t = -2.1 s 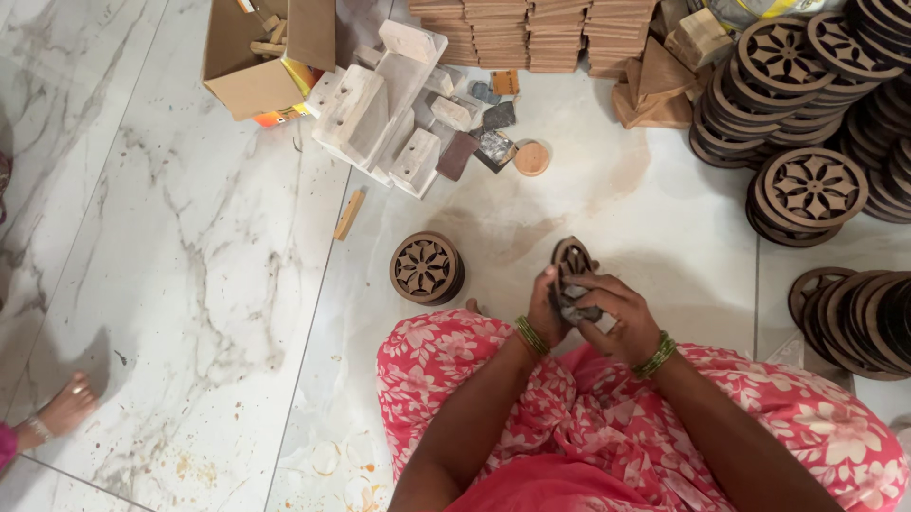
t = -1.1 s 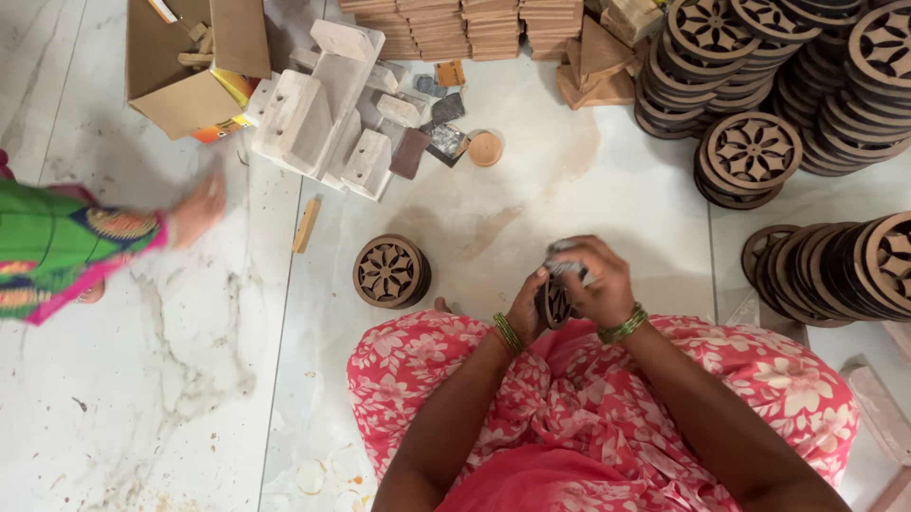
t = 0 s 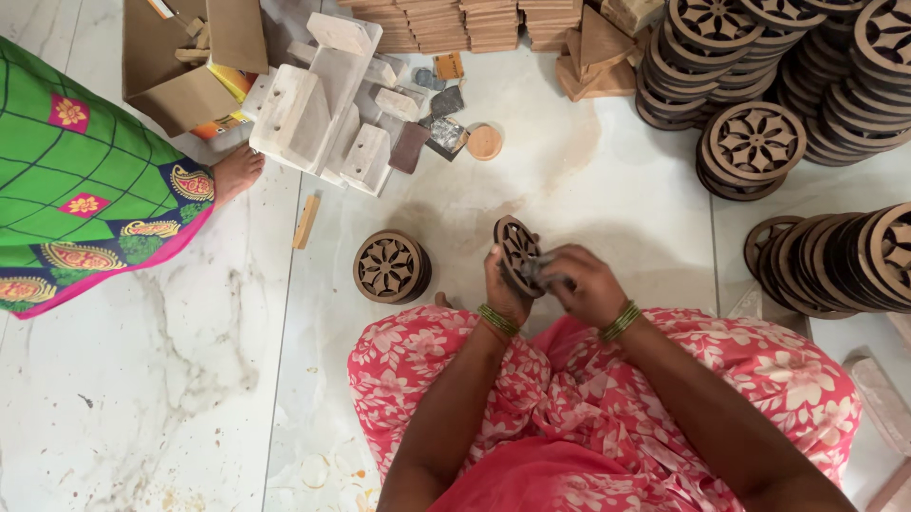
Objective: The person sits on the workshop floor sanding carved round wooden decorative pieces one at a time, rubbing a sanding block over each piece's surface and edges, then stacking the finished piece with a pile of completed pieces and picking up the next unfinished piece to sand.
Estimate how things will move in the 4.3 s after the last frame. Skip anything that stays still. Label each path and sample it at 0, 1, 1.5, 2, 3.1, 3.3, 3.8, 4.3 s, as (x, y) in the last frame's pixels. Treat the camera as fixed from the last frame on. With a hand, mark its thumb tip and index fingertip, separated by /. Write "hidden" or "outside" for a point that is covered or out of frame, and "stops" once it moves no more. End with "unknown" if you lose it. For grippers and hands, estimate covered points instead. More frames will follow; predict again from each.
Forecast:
carved round wooden disc: (518, 257) (537, 258) (542, 245) (548, 243) (541, 257) (544, 251) (538, 250) (530, 247)
crumpled grey sandpaper: (542, 270) (563, 277) (569, 258) (570, 228) (543, 232) (544, 241) (566, 246) (560, 255)
left hand: (497, 241)/(530, 229) (507, 244)/(520, 210) (510, 228)/(538, 203) (519, 223)/(547, 197) (516, 234)/(547, 205) (512, 229)/(546, 200) (501, 230)/(535, 201) (493, 228)/(525, 197)
right hand: (550, 277)/(546, 269) (567, 286)/(561, 275) (576, 268)/(562, 253) (583, 248)/(569, 226) (562, 262)/(536, 241) (567, 263)/(537, 257) (575, 257)/(554, 247) (588, 271)/(561, 270)

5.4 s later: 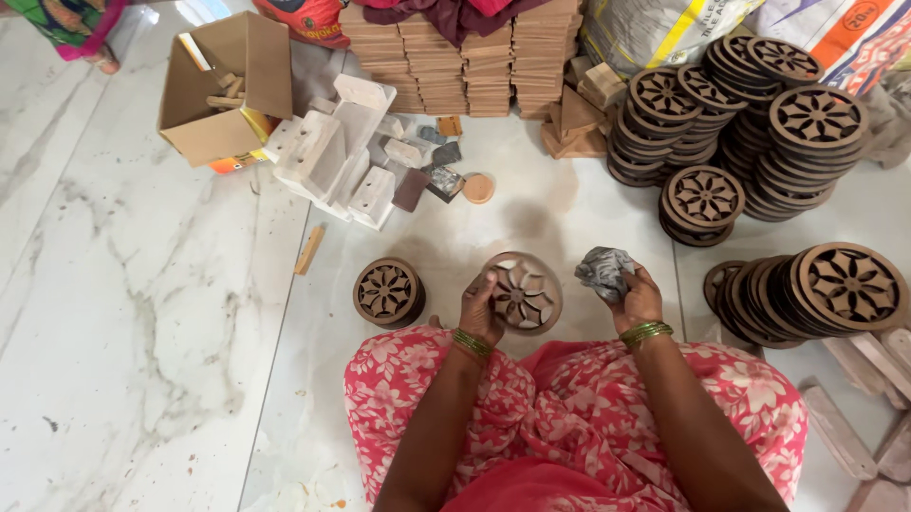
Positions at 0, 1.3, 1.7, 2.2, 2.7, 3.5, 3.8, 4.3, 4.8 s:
carved round wooden disc: (521, 293) (557, 308) (571, 304) (570, 293) (552, 315) (555, 309) (555, 306) (556, 308) (548, 313)
crumpled grey sandpaper: (605, 272) (571, 295) (598, 288) (597, 290) (571, 309) (579, 292) (580, 289) (578, 289) (553, 295)
left hand: (489, 269)/(500, 264) (562, 312)/(565, 295) (566, 317)/(573, 292) (561, 309)/(564, 288) (558, 325)/(556, 309) (556, 326)/(556, 307) (551, 316)/(555, 297) (549, 320)/(554, 303) (543, 319)/(548, 306)
right hand: (626, 266)/(618, 250) (575, 296)/(564, 278) (598, 278)/(595, 276) (596, 277)/(593, 270) (572, 306)/(558, 289) (584, 290)/(574, 275) (586, 292)/(573, 274) (593, 294)/(578, 275) (574, 302)/(549, 288)

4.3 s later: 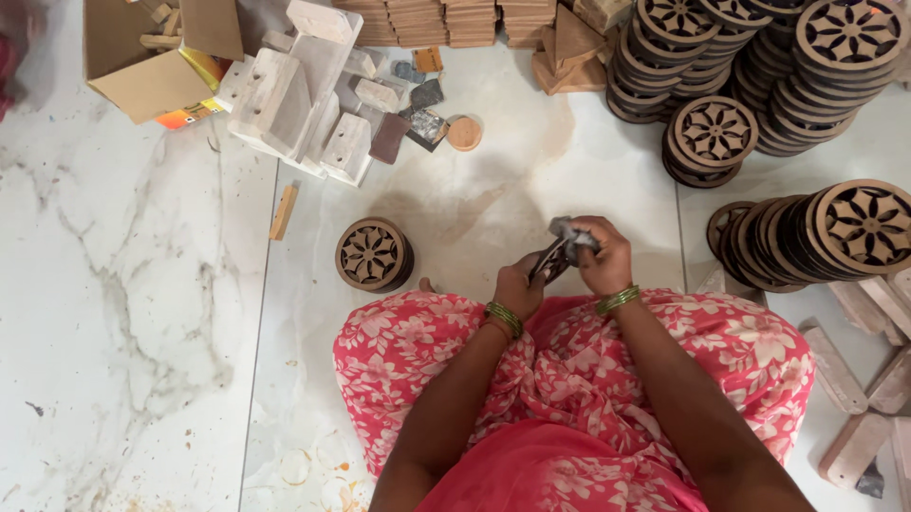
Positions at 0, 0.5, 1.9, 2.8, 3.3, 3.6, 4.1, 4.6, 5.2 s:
carved round wooden disc: (551, 259) (542, 264) (550, 259) (547, 257) (536, 244) (521, 233) (525, 250) (534, 270) (534, 275)
crumpled grey sandpaper: (574, 239) (547, 246) (571, 230) (570, 237) (558, 250) (558, 249) (548, 245) (564, 257) (556, 264)
left hand: (543, 272)/(549, 254) (537, 271)/(542, 257) (547, 276)/(549, 249) (538, 251)/(547, 244) (523, 245)/(535, 238) (500, 238)/(509, 224) (515, 243)/(500, 231) (512, 248)/(539, 232) (522, 251)/(547, 231)
right hand: (589, 243)/(574, 224) (570, 252)/(544, 240) (581, 241)/(566, 221) (577, 248)/(568, 224) (557, 261)/(551, 240) (561, 261)/(559, 243) (542, 261)/(548, 244) (552, 247)/(553, 241) (544, 268)/(544, 256)

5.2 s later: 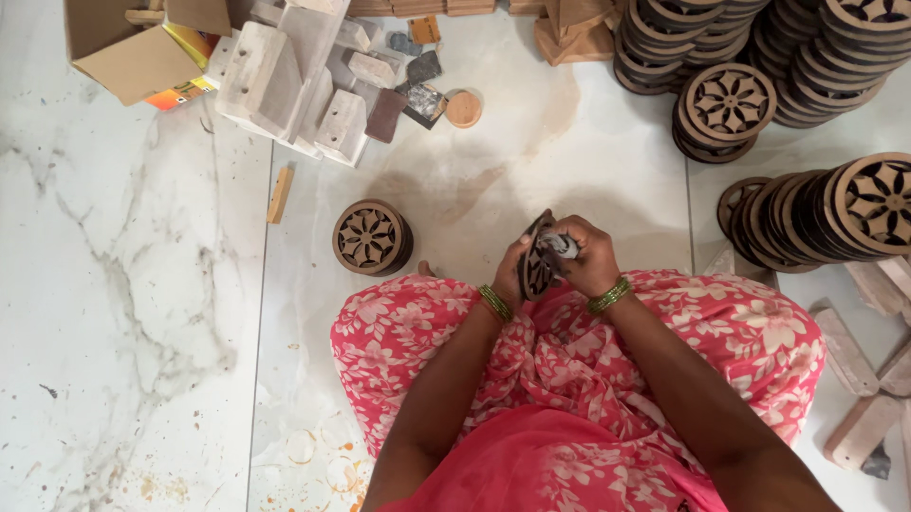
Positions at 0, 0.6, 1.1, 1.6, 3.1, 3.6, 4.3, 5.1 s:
left hand: (524, 232)/(550, 210) (526, 233)/(550, 209) (517, 229)/(537, 201) (505, 228)/(523, 198) (517, 230)/(532, 200) (521, 229)/(531, 200) (528, 231)/(541, 207) (536, 232)/(554, 208)

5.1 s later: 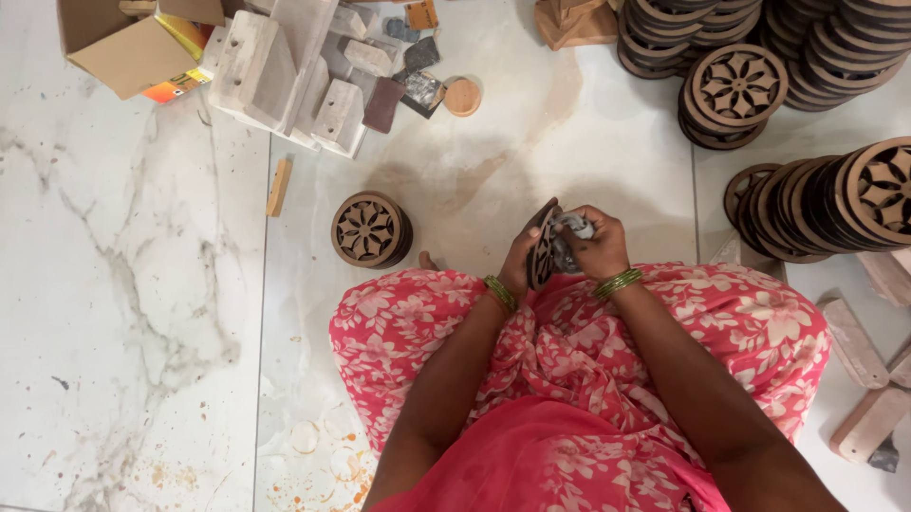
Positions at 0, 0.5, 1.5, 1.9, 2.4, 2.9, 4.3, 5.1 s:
carved round wooden disc: (544, 247) (414, 168) (368, 213) (369, 220) stops
crumpled grey sandpaper: (571, 236) (590, 221) (586, 229) (585, 228) (688, 182) (863, 149) (666, 199) (640, 307)
carved round wooden disc: (894, 191) (894, 191) (894, 191) (894, 191) (894, 191) (868, 176) (648, 231) (640, 311)
left hand: (537, 223)/(556, 197) (455, 171)/(401, 129) (415, 213)/(356, 181) (412, 220)/(354, 190) (405, 200)/(345, 146) (424, 202)/(387, 149) (571, 352)/(578, 315) (556, 293)/(570, 276)
right hand: (561, 226)/(562, 223) (583, 204)/(590, 201) (576, 215)/(581, 210) (573, 216)/(577, 213) (677, 165)/(690, 155) (781, 171)/(906, 136) (635, 270)/(661, 160) (641, 366)/(613, 290)

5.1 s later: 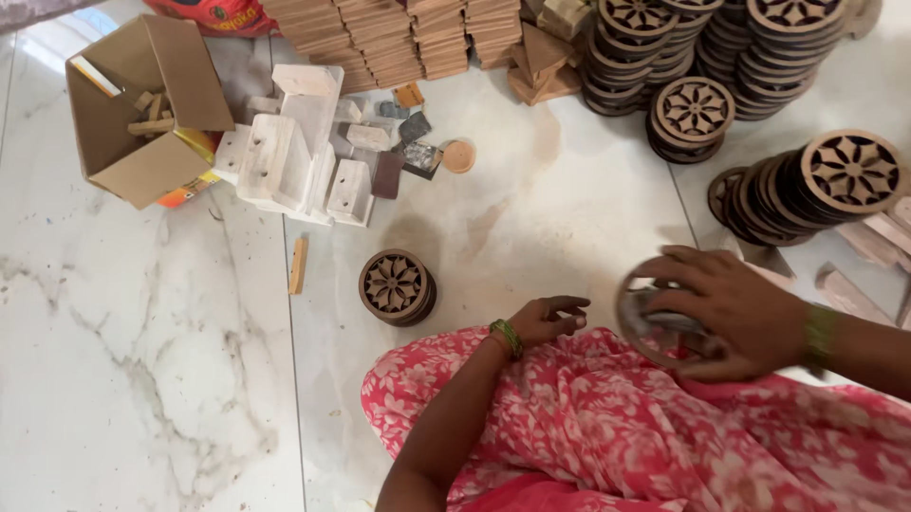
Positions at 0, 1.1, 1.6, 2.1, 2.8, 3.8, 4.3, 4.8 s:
crumpled grey sandpaper: (666, 310) (528, 263) (543, 273) (558, 268) (578, 280) (558, 286) (570, 285) (571, 278)
carved round wooden disc: (669, 313) (531, 285) (537, 293) (554, 286) (559, 283) (551, 301) (554, 290) (558, 291)
left hand: (578, 317)/(585, 301) (547, 288)/(541, 287) (545, 302)/(544, 300) (558, 292)/(563, 276) (559, 297)/(561, 277) (556, 305)/(557, 298) (563, 299)/(557, 281) (559, 300)/(561, 285)
right hand: (682, 366)/(638, 299) (546, 266)/(535, 259) (542, 272)/(529, 265) (574, 258)/(561, 259) (576, 255)/(567, 255) (568, 270)/(557, 269) (578, 255)/(569, 255) (562, 259)/(551, 260)

